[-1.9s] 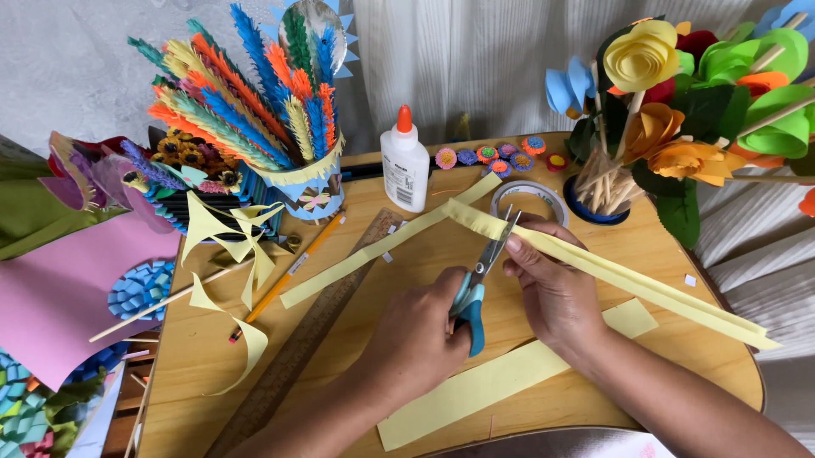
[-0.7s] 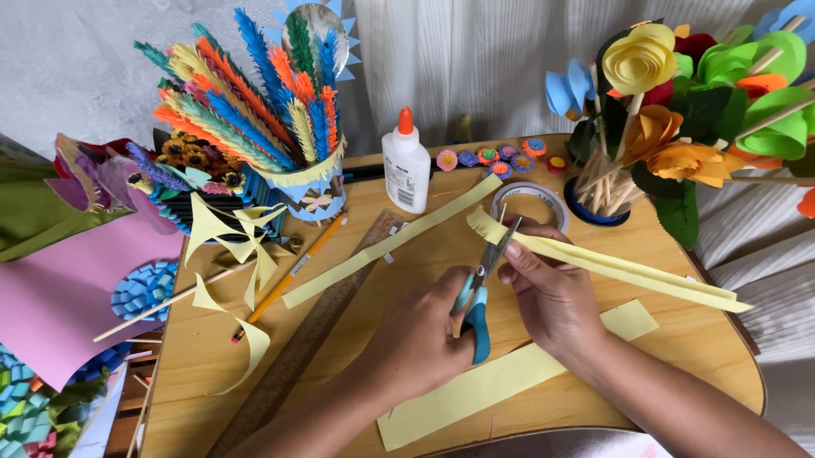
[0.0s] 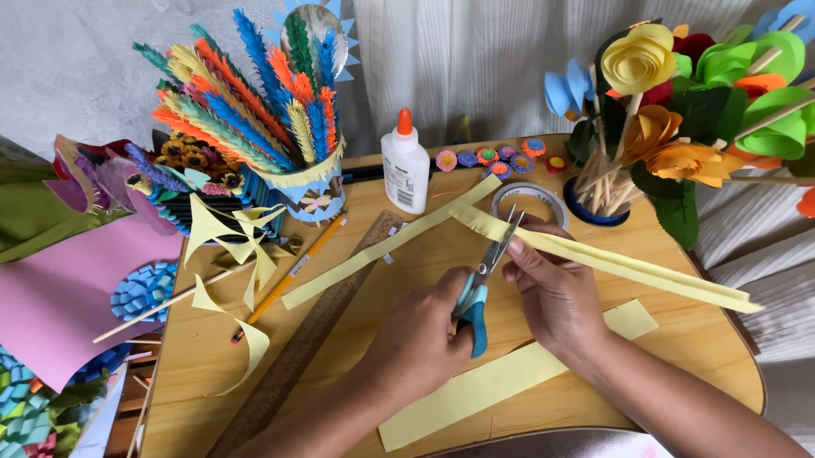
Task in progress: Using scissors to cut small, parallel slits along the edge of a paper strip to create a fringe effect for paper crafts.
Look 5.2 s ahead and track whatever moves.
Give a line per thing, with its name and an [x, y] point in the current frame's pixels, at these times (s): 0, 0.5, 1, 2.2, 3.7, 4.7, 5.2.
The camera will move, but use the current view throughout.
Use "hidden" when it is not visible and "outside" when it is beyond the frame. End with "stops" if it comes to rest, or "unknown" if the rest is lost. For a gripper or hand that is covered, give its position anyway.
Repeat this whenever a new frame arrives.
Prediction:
folded yellow paper strip with fringe: [596, 260] [594, 256] [582, 251] [579, 247] [579, 247] [578, 247] [570, 244]

